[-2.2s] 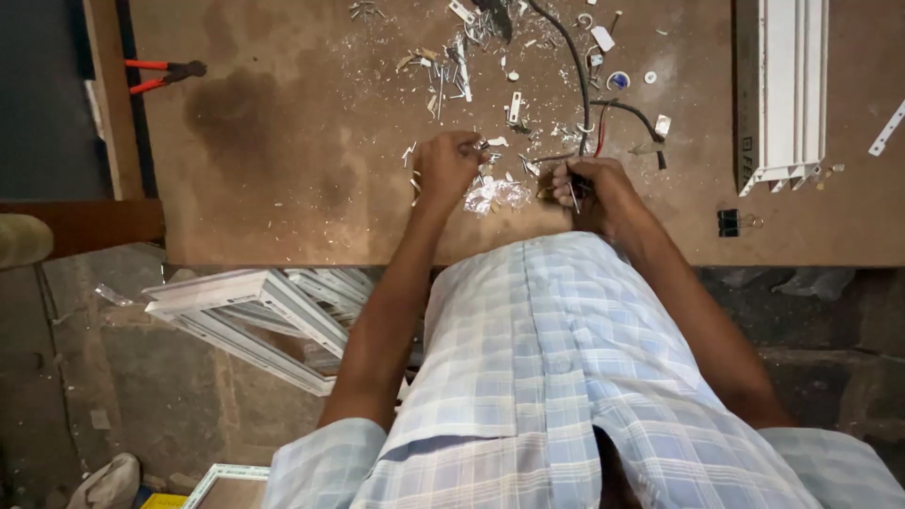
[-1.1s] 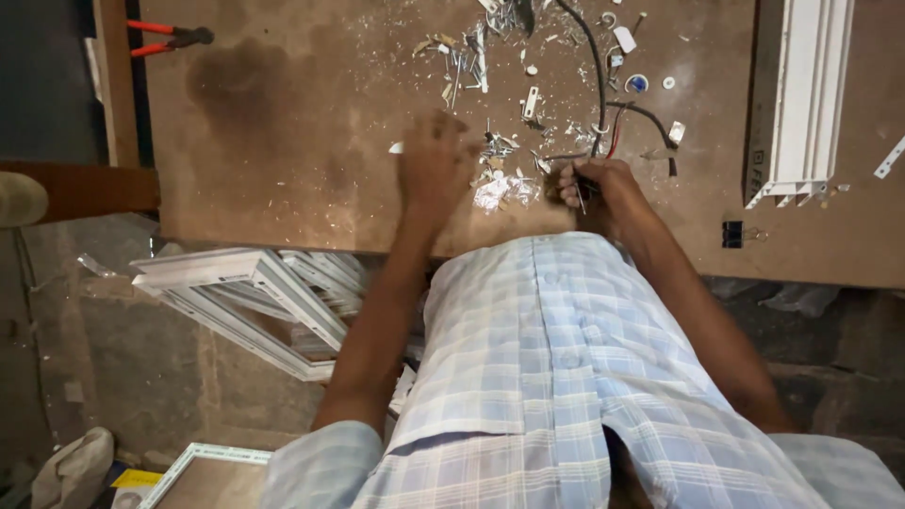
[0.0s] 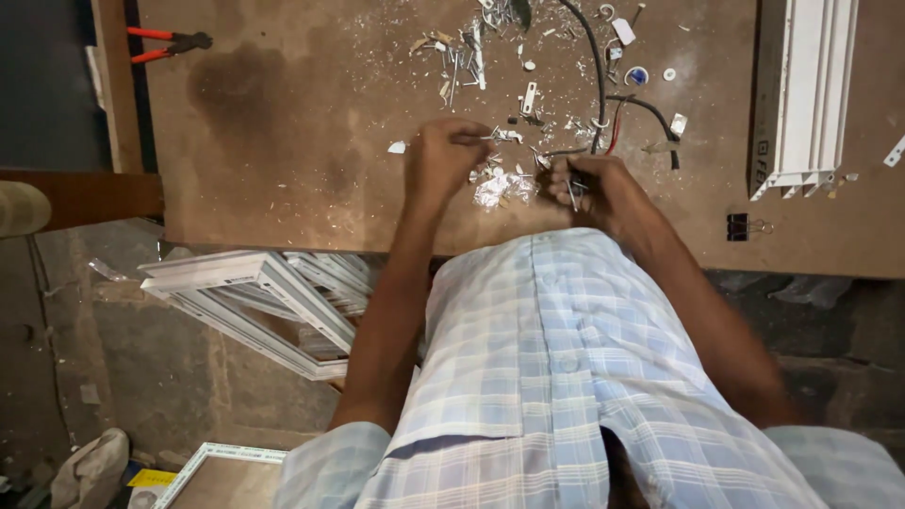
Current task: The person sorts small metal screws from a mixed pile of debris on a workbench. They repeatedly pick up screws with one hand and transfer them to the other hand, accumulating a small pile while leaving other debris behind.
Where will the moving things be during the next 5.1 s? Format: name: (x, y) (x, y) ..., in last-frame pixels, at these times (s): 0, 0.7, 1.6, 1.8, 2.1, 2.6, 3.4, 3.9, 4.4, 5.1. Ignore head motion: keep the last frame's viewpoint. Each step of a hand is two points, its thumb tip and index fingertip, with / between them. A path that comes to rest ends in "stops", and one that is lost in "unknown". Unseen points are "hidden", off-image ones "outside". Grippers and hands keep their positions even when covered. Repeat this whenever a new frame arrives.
bunch of small metal screws: (574, 188) (560, 171) (560, 183) (562, 179) (568, 172) (581, 171) (575, 180) (561, 172) (587, 184) (604, 192)
left hand: (488, 147)/(484, 134) (544, 171)/(561, 137) (561, 186)/(574, 174) (565, 180)/(572, 170) (454, 142)/(459, 126) (495, 155)/(498, 115) (552, 182)/(565, 176) (513, 161)/(519, 150) (394, 174)/(393, 162) (516, 163)/(500, 119)
right hand: (577, 156)/(560, 165) (566, 142)/(547, 145) (578, 140)/(555, 141) (573, 136)/(553, 140) (583, 140)/(548, 145) (599, 135)/(555, 140) (581, 142)/(567, 149) (565, 153)/(545, 162) (589, 167)/(568, 174) (605, 178)/(587, 179)

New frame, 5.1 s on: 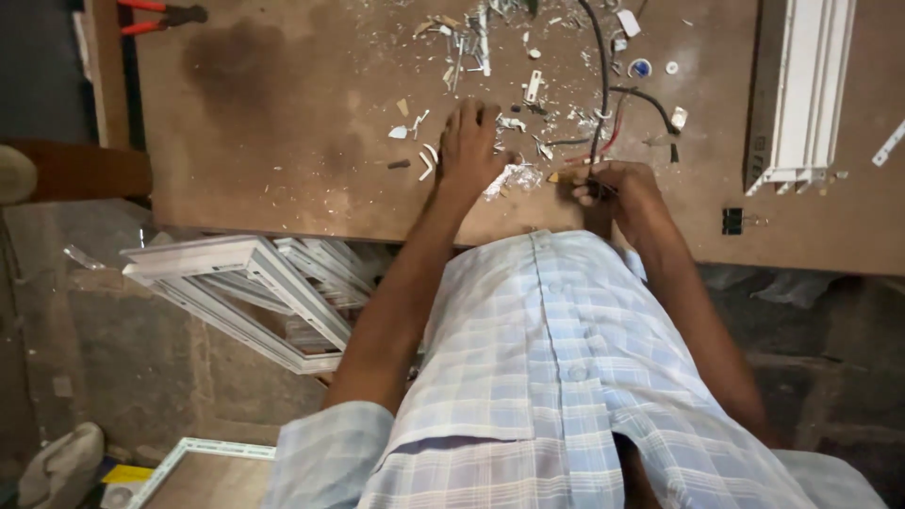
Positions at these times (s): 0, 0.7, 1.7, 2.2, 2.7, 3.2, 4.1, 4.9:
bunch of small metal screws: (598, 187) (608, 186) (621, 201) (624, 189) (621, 189) (585, 198) (621, 177) (622, 177)
left hand: (512, 156)/(496, 110) (486, 137)/(485, 131) (498, 139)/(498, 136) (512, 160)/(512, 158) (514, 185)/(519, 175) (585, 198)/(592, 179) (515, 152)/(523, 130) (510, 157)/(521, 138)
right hand: (600, 172)/(582, 173) (611, 170)/(593, 172) (624, 184)/(611, 184) (627, 170)/(612, 171) (624, 167)/(603, 170) (588, 170)/(570, 173) (633, 154)/(605, 159) (635, 154)/(608, 159)

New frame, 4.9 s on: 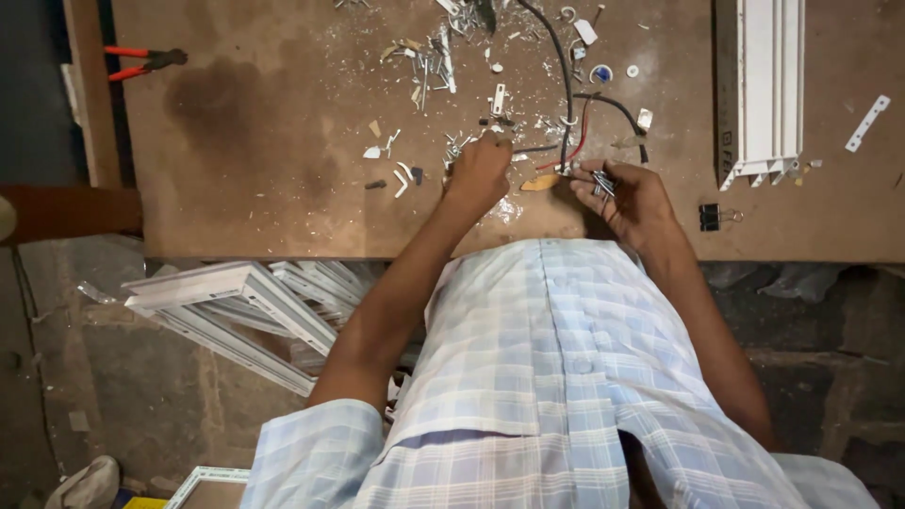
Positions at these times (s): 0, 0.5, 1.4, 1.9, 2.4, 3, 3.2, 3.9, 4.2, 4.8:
bunch of small metal screws: (602, 184) (600, 186) (571, 194) (584, 194) (590, 184) (593, 182) (596, 182) (604, 172) (601, 172) (549, 261)
left hand: (493, 171)/(503, 152) (504, 166)/(505, 160) (561, 187)/(561, 180) (540, 165)/(543, 157) (507, 146)/(506, 139) (510, 158)/(509, 151) (515, 160)/(515, 154) (539, 168)/(543, 160) (537, 171)/(542, 158) (528, 259)/(533, 247)
right hand: (612, 161)/(588, 168) (609, 162)/(584, 169) (573, 173)/(553, 176) (576, 185)/(555, 171) (593, 166)/(575, 156) (597, 160)/(577, 154) (596, 160)/(582, 155) (612, 154)/(602, 150) (613, 155)/(601, 147) (545, 248)/(529, 241)

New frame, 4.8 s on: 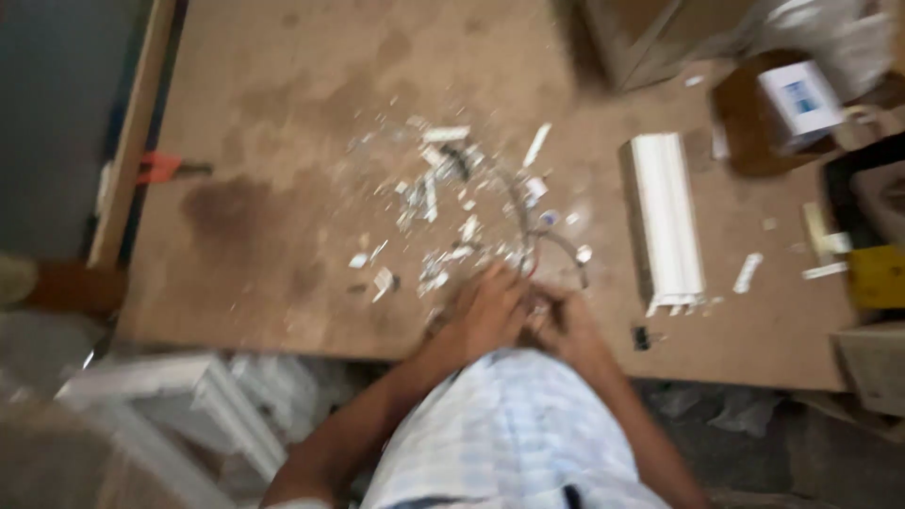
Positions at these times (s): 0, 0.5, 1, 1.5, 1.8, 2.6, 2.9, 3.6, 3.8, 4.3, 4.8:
bunch of small metal screws: (542, 311) (598, 261) (601, 259) (600, 257) (600, 254) (603, 259) (600, 271) (584, 272) (567, 263) (563, 260) (612, 251)
left hand: (528, 304)/(534, 294) (461, 174)/(449, 161) (496, 206)/(477, 193) (468, 189)/(467, 185) (458, 184)/(469, 183) (471, 190)/(478, 183) (460, 204)/(464, 192) (459, 197)/(464, 188) (529, 229)/(538, 215) (591, 267)/(596, 256) (494, 198)/(516, 189)
right hand: (539, 297)/(525, 289) (610, 239)/(589, 240) (613, 239)/(591, 240) (611, 235)/(590, 239) (612, 233)/(589, 236) (615, 235)/(592, 238) (576, 277)/(577, 265) (595, 253)/(569, 252) (578, 245)/(557, 243) (575, 238)/(561, 236) (603, 251)/(585, 246)

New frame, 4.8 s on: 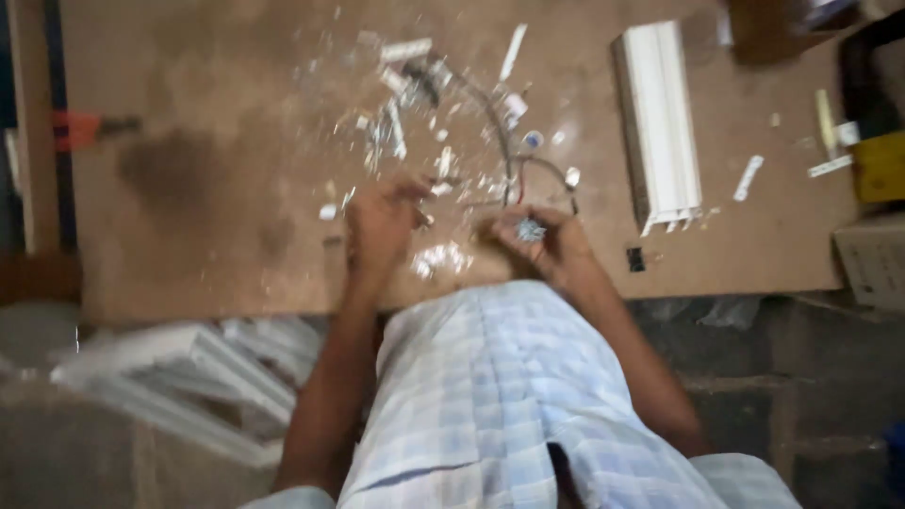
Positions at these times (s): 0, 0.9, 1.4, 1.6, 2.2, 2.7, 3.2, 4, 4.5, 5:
left hand: (406, 207)/(425, 193) (317, 250)/(307, 237) (374, 243)/(363, 228) (367, 244)/(360, 233) (371, 250)/(368, 239) (384, 257)/(381, 254) (345, 240)/(342, 241) (345, 216)/(339, 209) (328, 238)/(321, 234) (359, 271)/(355, 267)
right hand: (520, 231)/(505, 230) (535, 218)/(514, 228) stops

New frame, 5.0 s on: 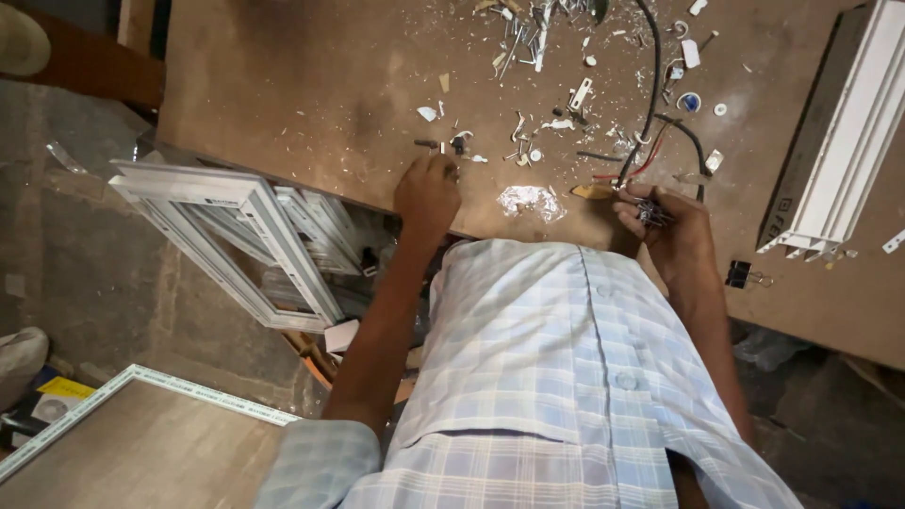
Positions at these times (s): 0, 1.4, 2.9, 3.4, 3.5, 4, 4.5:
bunch of small metal screws: (652, 212) (650, 215) (582, 239) (600, 238) (602, 237) (609, 238) (609, 240)
left hand: (450, 173)/(449, 168) (453, 181)/(459, 176) (590, 244)/(591, 226) (465, 102)/(454, 95) (464, 115)/(446, 104) (473, 119)/(475, 114) (498, 143)/(495, 137)
right hand: (663, 187)/(634, 190) (664, 189)/(632, 191) (584, 208)/(563, 207) (613, 213)/(584, 216) (616, 214)/(586, 214) (623, 216)/(593, 214) (623, 216)/(596, 216)

